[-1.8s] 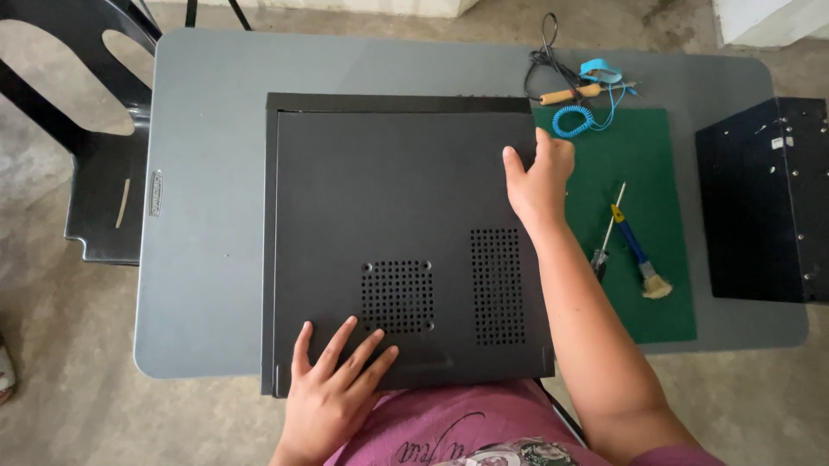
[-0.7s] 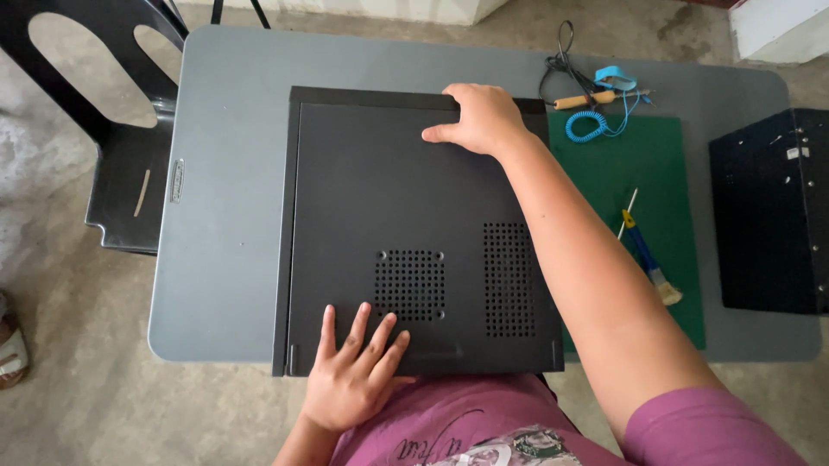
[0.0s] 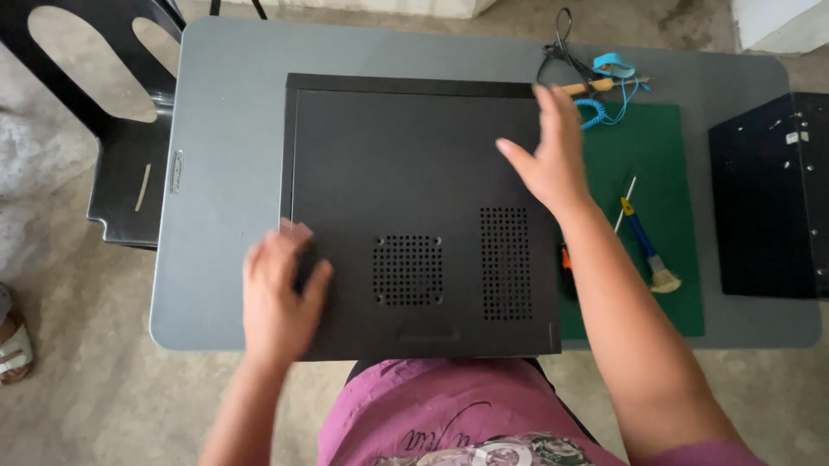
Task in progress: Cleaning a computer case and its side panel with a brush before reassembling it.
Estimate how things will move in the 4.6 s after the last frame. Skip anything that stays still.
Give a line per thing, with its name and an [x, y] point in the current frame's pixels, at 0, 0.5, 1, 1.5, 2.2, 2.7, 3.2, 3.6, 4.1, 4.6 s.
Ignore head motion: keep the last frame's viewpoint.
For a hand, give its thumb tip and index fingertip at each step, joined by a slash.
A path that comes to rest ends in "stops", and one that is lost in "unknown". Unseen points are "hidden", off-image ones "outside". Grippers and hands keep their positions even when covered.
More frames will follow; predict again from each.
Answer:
black computer case: [420, 217] [417, 221] [411, 203] [403, 215] [397, 222] [320, 195] [309, 198] [348, 209] stops
left hand: [327, 266]/[311, 237] [322, 169]/[280, 138] [314, 152]/[287, 149] [296, 172]/[268, 169] [335, 113]/[282, 128] [202, 151]/[149, 194] [177, 192]/[129, 244] [219, 245]/[196, 302] [230, 180]/[198, 193] [229, 182]/[202, 190]
right hand: [500, 145]/[535, 91] [526, 165]/[548, 137] [520, 193]/[534, 167] [538, 226]/[543, 199] [507, 326]/[528, 290] [476, 207]/[493, 180] [412, 235]/[462, 195] [453, 196]/[490, 153] [445, 186]/[491, 142] [448, 215]/[496, 160]

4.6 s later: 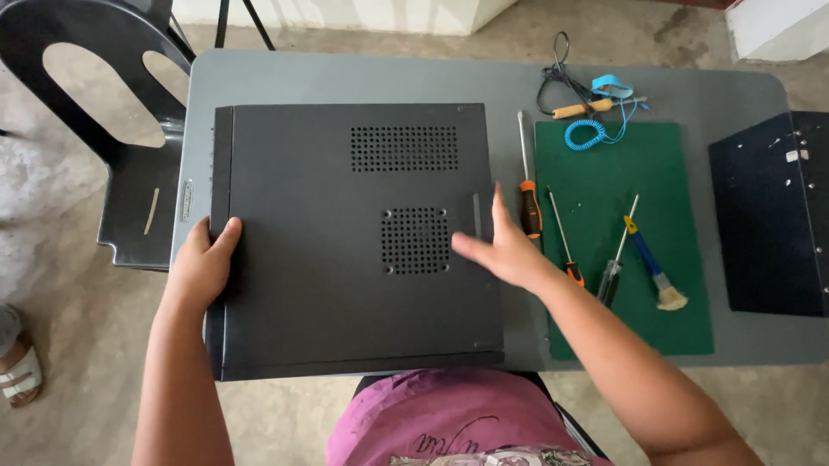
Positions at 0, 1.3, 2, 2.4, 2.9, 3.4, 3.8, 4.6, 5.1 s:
screwdriver with black and clear handle: [618, 256] [674, 246] [678, 246] [673, 252] [630, 255] [654, 254] [672, 261] [700, 225] [716, 252]
small screw: hidden hidden hidden hidden hidden hidden hidden [607, 160] [614, 190]
left hand: [238, 217]/[211, 223] [610, 277]/[593, 245] [546, 200]/[540, 195] [551, 204]/[545, 202] [597, 307]/[586, 301] [587, 286]/[579, 281] [593, 207]/[583, 204] [600, 151]/[597, 154] [608, 183]/[611, 180]
right hand: [452, 244]/[498, 187] [578, 273]/[594, 278] [635, 291]/[651, 274] [642, 291]/[644, 275] [578, 291]/[590, 274] [612, 276]/[622, 265] [643, 293]/[648, 285] [666, 272]/[675, 262] [690, 293]/[703, 277]

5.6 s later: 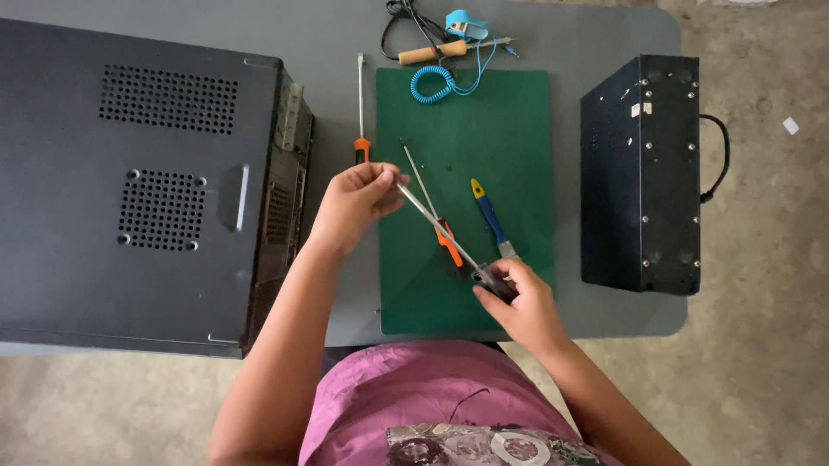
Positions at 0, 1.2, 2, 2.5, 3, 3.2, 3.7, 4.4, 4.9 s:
screwdriver with black and clear handle: [462, 252] [439, 271] [425, 275] [421, 253] [372, 304] [368, 310] [360, 309] [365, 317] [364, 322]
small screw: [394, 180] [376, 199] [363, 213] [357, 194] [278, 294] [268, 305] [259, 302] stops
left hand: [391, 172]/[397, 172] [370, 195]/[378, 194] [368, 215]/[373, 205] [330, 278]/[343, 254] [164, 248]/[113, 223] stops
right hand: [476, 290]/[488, 272] [455, 305]/[456, 294] [441, 297]/[441, 291] [434, 287]/[437, 271] [404, 321]/[399, 299] [400, 327]/[394, 305] [391, 327]/[386, 306] [410, 331]/[395, 310] [420, 337]/[412, 307]

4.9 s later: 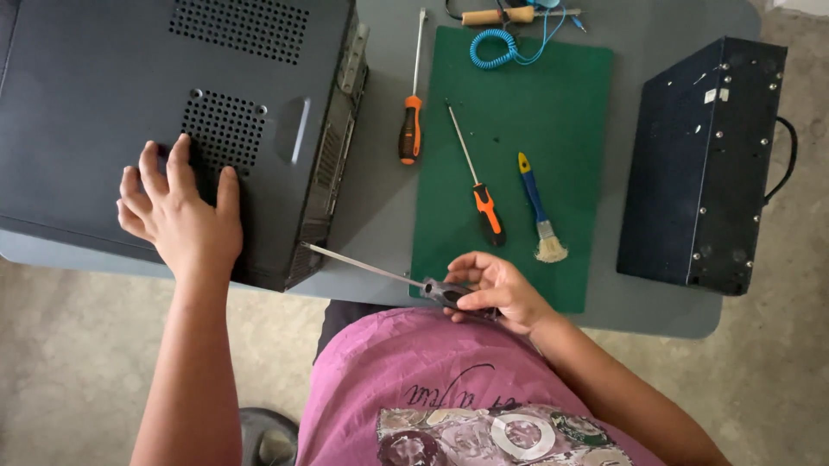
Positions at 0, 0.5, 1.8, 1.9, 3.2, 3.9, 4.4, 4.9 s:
screwdriver with black and clear handle: [405, 280] [406, 271] [411, 269] [412, 271] [413, 266] [411, 268] [414, 262] [412, 271]
right hand: [460, 301]/[454, 272] [463, 299]/[464, 273] [471, 303]/[475, 276] [475, 299]/[479, 284] [474, 288]/[478, 275] [471, 286]/[477, 280] [473, 295]/[479, 266] [477, 287]/[475, 285]

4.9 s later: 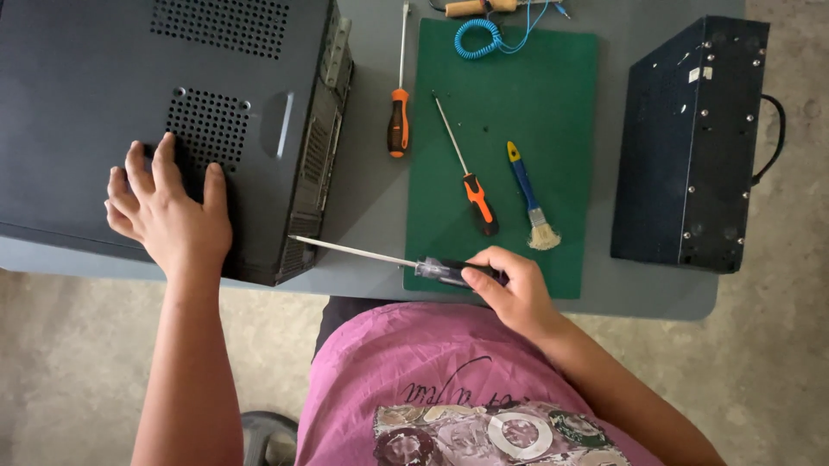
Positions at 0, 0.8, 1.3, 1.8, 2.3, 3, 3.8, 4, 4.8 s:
left hand: [213, 168]/[169, 139] [216, 174]/[171, 145] [293, 263]/[216, 168] [289, 262]/[215, 168] [286, 263]/[215, 168] [288, 263]/[216, 168] [288, 264]/[216, 169] [289, 261]/[220, 174] [290, 256]/[244, 183]
right hand: [466, 275]/[465, 273] [465, 271]/[466, 272] [463, 270]/[470, 275] [461, 272]/[469, 276] [459, 268]/[467, 283] [452, 284]/[459, 271] [455, 269]/[465, 276] [457, 264]/[468, 272] [454, 291]/[463, 289]

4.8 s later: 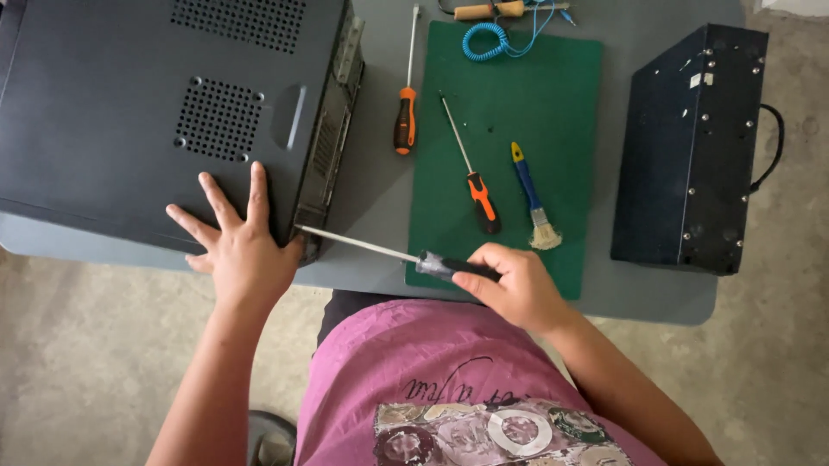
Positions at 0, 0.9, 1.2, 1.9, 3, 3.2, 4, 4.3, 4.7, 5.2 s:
black computer case: [168, 110] [191, 129] stops
screwdriver with black and clear handle: [404, 256] [615, 177] [587, 191] [554, 182] [522, 221] [520, 222] [525, 221] [537, 218] [533, 217] [510, 229]
small screw: hidden hidden hidden [498, 132] [454, 145] [450, 145] hidden hidden hidden [462, 158]
left hand: [297, 242]/[255, 168] [368, 203]/[356, 148] [474, 154]/[483, 143] [495, 137]/[493, 134] [448, 148]/[451, 142] [446, 148]/[448, 141] [465, 168]/[473, 138] [450, 183]/[456, 160] [455, 172]/[458, 149] [458, 153]/[474, 161]
right hand: [458, 280]/[466, 280] [585, 242]/[577, 223] [567, 254]/[567, 233] [540, 217]/[558, 217] [537, 262]/[551, 247] [538, 261]/[552, 247] [531, 258]/[546, 250] [541, 255]/[558, 248] [537, 253]/[552, 246] [522, 265]/[534, 259]

